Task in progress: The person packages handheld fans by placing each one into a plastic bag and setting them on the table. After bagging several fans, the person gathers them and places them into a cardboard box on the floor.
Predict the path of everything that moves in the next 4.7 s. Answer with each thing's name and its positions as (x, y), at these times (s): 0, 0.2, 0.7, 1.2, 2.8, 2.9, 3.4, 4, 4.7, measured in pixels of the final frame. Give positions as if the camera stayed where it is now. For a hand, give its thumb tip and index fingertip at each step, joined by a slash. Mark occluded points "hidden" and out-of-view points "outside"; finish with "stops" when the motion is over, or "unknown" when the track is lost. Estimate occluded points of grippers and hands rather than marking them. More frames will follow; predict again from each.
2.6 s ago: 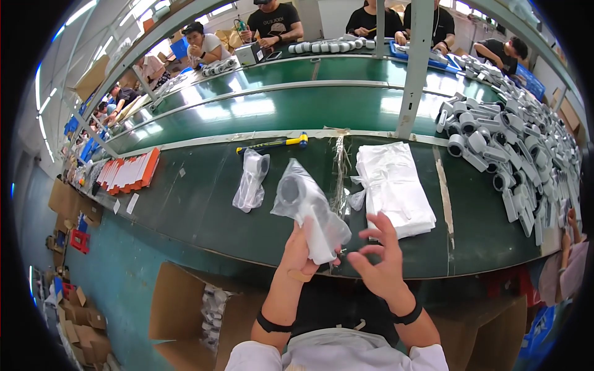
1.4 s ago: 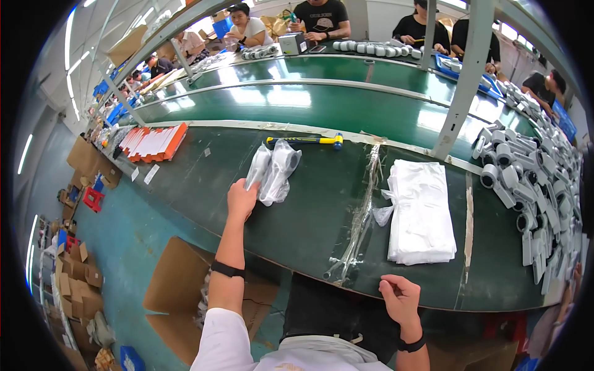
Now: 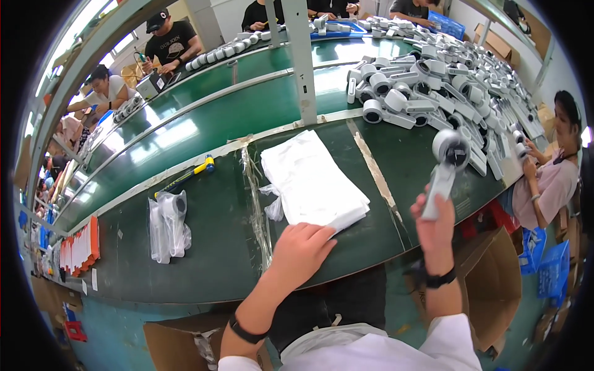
white handheld fan: (445, 169) (411, 223) (372, 240) (342, 236) (141, 251) (132, 251) (150, 234) (147, 239) (147, 239)
white handheld fan: hidden hidden hidden (439, 166) (439, 166) (439, 166) (439, 166) (440, 164) (428, 187)
translucent plastic bag: hidden hidden (316, 207) (323, 229) (141, 253) (133, 253) (150, 234) (147, 239) (147, 239)
left hand: (329, 242)/(327, 233) (333, 227)/(330, 223) (325, 212)/(324, 208) (318, 220)/(320, 215) (163, 268)/(158, 265) (147, 267)/(146, 270) (157, 252)/(149, 253) (236, 258)/(230, 252) (317, 232)/(314, 226)
right hand: (437, 194)/(433, 183) (400, 246)/(399, 218) (366, 249)/(366, 230) (349, 244)/(352, 210) (303, 276)/(302, 273) (305, 273)/(305, 271) (301, 274)/(305, 274) (440, 175)/(447, 160) (431, 202)/(424, 191)

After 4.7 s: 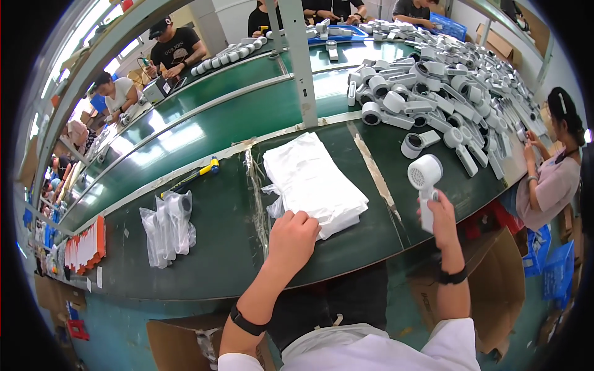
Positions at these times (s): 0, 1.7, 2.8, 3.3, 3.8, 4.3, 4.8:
white handheld fan: (426, 185) (374, 208) (351, 246) (352, 256) (350, 239) (357, 229) (350, 224)
translucent plastic bag: hidden (325, 215) (334, 221) (340, 222) (333, 217) (344, 217) (351, 224)
left hand: (317, 231)/(314, 225) (310, 206)/(318, 204) (332, 225)/(338, 221) (330, 222)/(339, 212) (327, 224)/(338, 217) (338, 233)/(341, 225) (339, 250)/(331, 236)
right hand: (429, 201)/(423, 191) (349, 222)/(358, 212) (358, 263)/(359, 222) (365, 266)/(366, 218) (354, 252)/(359, 220) (356, 234)/(369, 209) (363, 218)/(355, 200)

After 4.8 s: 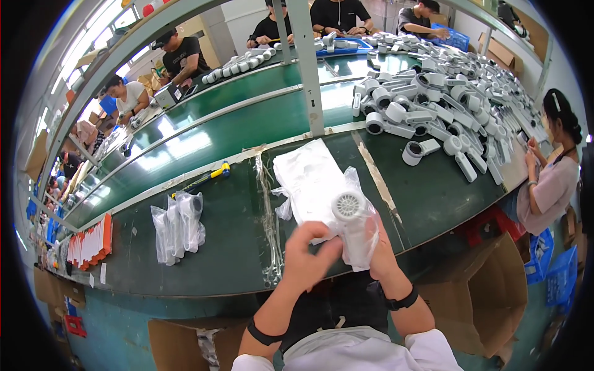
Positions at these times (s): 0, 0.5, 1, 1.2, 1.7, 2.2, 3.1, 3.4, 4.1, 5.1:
white handheld fan: (354, 223) (282, 221) (180, 249) (136, 258) (157, 240) stops
white handheld fan: (420, 151) (420, 151) (420, 151) (420, 151) (420, 151) (420, 151) (416, 189) (393, 220) (374, 206) (371, 200)
translucent plastic bag: (355, 221) (293, 216) (179, 247) (138, 258) (157, 240) stops
left hand: (343, 248)/(336, 234) (283, 226)/(303, 219) (196, 268)/(184, 253) (153, 272)/(151, 273) (163, 256)/(157, 251) (215, 270)/(210, 263) (333, 231)/(330, 225) (331, 220)/(329, 217) (327, 208)/(326, 205) (320, 200)/(323, 197)
right hand: (366, 218)/(358, 203) (342, 234)/(342, 226) (325, 265)/(324, 262) (322, 264)/(324, 262) (324, 264)/(326, 264) (404, 205)/(402, 204) (414, 200)/(409, 193) (379, 232)/(379, 225) (359, 224)/(369, 212) (358, 221)/(371, 207)

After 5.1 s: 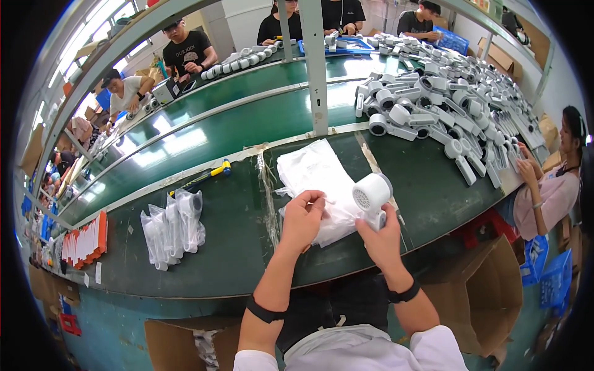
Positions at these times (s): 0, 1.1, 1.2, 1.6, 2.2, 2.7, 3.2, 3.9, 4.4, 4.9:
white handheld fan: (373, 201) (357, 222) (365, 216) (341, 232) (233, 244) (144, 246) stops
translucent plastic bag: (332, 213) (350, 211) (364, 212) (342, 224) (242, 240) (144, 246) stops
left hand: (323, 201)/(325, 198) (348, 255)/(363, 246) (352, 262)/(366, 254) (331, 237)/(331, 224) (237, 259)/(223, 244) (149, 256)/(143, 256) (169, 246)/(154, 238) (170, 240)/(155, 234) (197, 239)/(174, 233) (192, 241)/(174, 237)
right hand: (361, 223)/(373, 208) (355, 224)/(359, 208) (360, 218)/(364, 201) (357, 223)/(338, 221) (320, 286)/(321, 282) (334, 267)/(336, 265) stops

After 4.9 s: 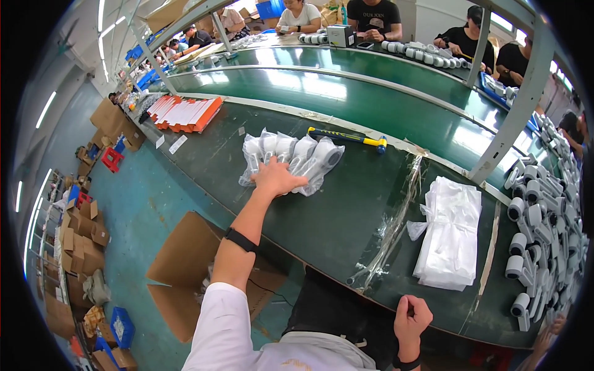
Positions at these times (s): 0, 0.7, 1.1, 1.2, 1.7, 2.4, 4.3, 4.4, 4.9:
white handheld fan in plastic bag: (319, 166) (319, 165) (319, 166) (319, 165) (319, 168) (321, 165) (319, 165) (316, 165) (197, 205)
white handheld fan in plastic bag: (301, 158) (300, 158) (300, 159) (300, 159) (300, 160) (302, 159) (297, 158) (293, 157) (178, 207)
white handheld fan: (284, 153) (283, 154) (282, 154) (283, 154) (284, 155) (283, 157) (275, 155) (270, 154) (166, 214)
white handheld fan: (269, 150) (268, 151) (267, 151) (267, 151) (268, 153) (268, 154) (258, 149) (252, 148) (155, 219)
white handheld fan: (252, 157) (250, 157) (249, 157) (249, 157) (251, 158) (253, 157) (244, 150) (238, 150) (146, 224)
translucent plastic bag: (284, 153) (283, 154) (282, 154) (283, 154) (284, 155) (283, 157) (275, 155) (270, 154) (166, 214)
translucent plastic bag: (269, 150) (268, 151) (267, 151) (267, 151) (268, 153) (268, 154) (258, 149) (252, 148) (155, 219)
translucent plastic bag: (252, 157) (250, 157) (249, 157) (249, 157) (251, 158) (253, 157) (244, 150) (238, 150) (146, 224)
left hand: (303, 183)/(285, 167) (303, 186)/(283, 167) (303, 187)/(283, 173) (301, 187)/(284, 172) (302, 191)/(286, 172) (302, 189)/(285, 172) (294, 190)/(277, 174) (289, 191)/(271, 174) (198, 239)/(177, 232)

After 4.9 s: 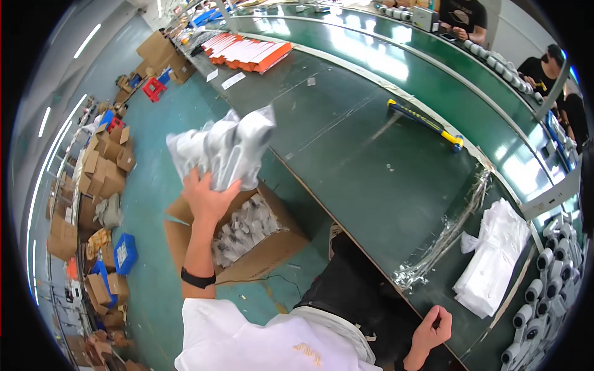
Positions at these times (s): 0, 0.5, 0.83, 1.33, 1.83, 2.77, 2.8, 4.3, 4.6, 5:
white handheld fan in plastic bag: (251, 148) (242, 198) (250, 200) (253, 213) hidden hidden hidden hidden hidden hidden
white handheld fan in plastic bag: (226, 147) (231, 201) (241, 200) (243, 215) hidden hidden hidden hidden hidden hidden
white handheld fan: (210, 151) (221, 207) (233, 207) (234, 221) hidden hidden hidden hidden hidden hidden
white handheld fan: (194, 154) (214, 210) (226, 213) (228, 230) hidden hidden hidden hidden hidden hidden
white handheld fan: (181, 158) (208, 215) (221, 220) (224, 237) hidden hidden hidden hidden hidden hidden
white handheld fan: hidden hidden hidden hidden hidden (500, 358) (499, 359) (502, 297) (504, 318) (466, 311)
translucent plastic bag: (210, 151) (221, 207) (233, 207) (234, 221) hidden hidden hidden hidden hidden hidden
translucent plastic bag: (194, 154) (214, 210) (226, 213) (228, 230) hidden hidden hidden hidden hidden hidden
translucent plastic bag: (181, 158) (208, 215) (221, 220) (224, 237) hidden hidden hidden hidden hidden hidden
left hand: (238, 185)/(215, 174) (240, 216)/(226, 215) (253, 210)/(240, 214) (260, 218)/(251, 221) (240, 169)/(239, 165) (381, 206)/(387, 188) (381, 205)/(387, 187) (483, 278)/(481, 274) (489, 271)/(489, 266) (490, 271)/(490, 266)
right hand: (436, 307)/(435, 309) (446, 305)/(446, 309) (449, 310)/(449, 316) (450, 311)/(450, 318) (433, 309)/(432, 308) outside/(502, 369) outside (480, 299)/(493, 305) (482, 315)/(496, 320) (458, 329)/(484, 308)

